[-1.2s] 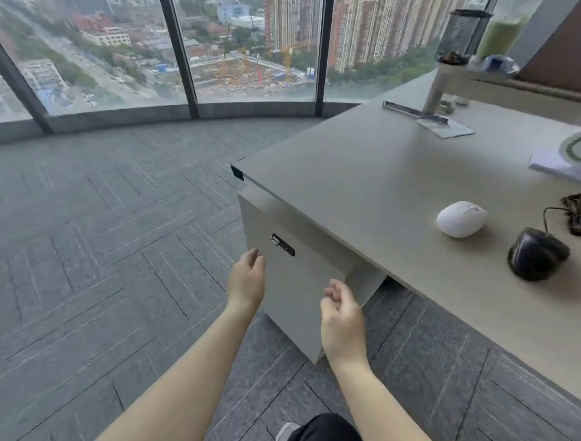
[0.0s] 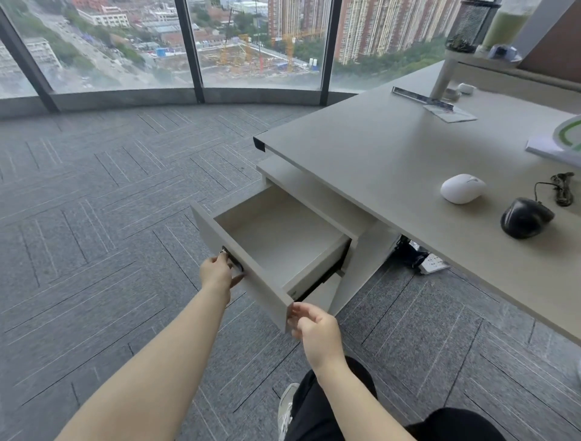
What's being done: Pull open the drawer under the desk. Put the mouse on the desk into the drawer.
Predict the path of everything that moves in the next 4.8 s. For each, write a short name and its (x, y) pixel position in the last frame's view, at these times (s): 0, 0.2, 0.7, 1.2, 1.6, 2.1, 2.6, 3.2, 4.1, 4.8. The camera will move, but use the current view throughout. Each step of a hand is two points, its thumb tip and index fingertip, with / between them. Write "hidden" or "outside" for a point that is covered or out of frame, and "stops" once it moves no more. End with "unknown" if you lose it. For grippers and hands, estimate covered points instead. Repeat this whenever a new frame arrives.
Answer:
beige desk drawer: (271, 250) (256, 261) (241, 275) (256, 258) stops
rounded white wireless mouse: (462, 188) (462, 188) (462, 188) (462, 188) (466, 188) (332, 142) (225, 208) (248, 243) (240, 243) (240, 243)
black wired mouse: (527, 218) (527, 218) (527, 218) (521, 218) (513, 213) (478, 138) (299, 205) (293, 243) (293, 256) (293, 256)
left hand: (227, 255)/(229, 257) (194, 277)/(197, 278) (161, 276)/(153, 266) (451, 198)/(443, 176) (477, 198)/(470, 175) (350, 147)/(333, 128) (236, 210)/(220, 199) (258, 246)/(248, 234) outside outside
right hand: (302, 326)/(286, 310) (272, 356)/(252, 344) (272, 350)/(259, 331) (521, 222)/(538, 198) (501, 215)/(517, 198) (484, 150)/(490, 111) (297, 212)/(300, 189) (295, 266)/(288, 243) outside outside

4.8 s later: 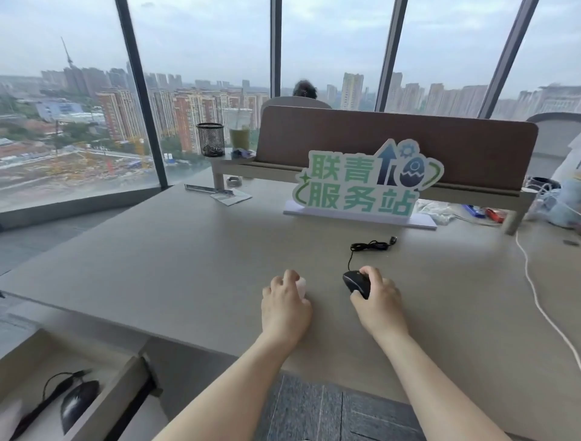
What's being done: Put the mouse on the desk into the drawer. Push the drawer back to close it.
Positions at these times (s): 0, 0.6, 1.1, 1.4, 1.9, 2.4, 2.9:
beige desk drawer: (59, 396) (59, 396) (59, 396) (59, 396) (59, 396) outside (71, 394)
flat pinkish-white wireless mouse: (297, 289) outside outside outside outside stops
glossy black wired mouse: (358, 284) (39, 336) outside outside outside stops
left hand: (298, 298)/(296, 280) outside outside outside outside outside outside
right hand: (355, 295)/(358, 277) (34, 346)/(31, 315) outside outside outside outside outside

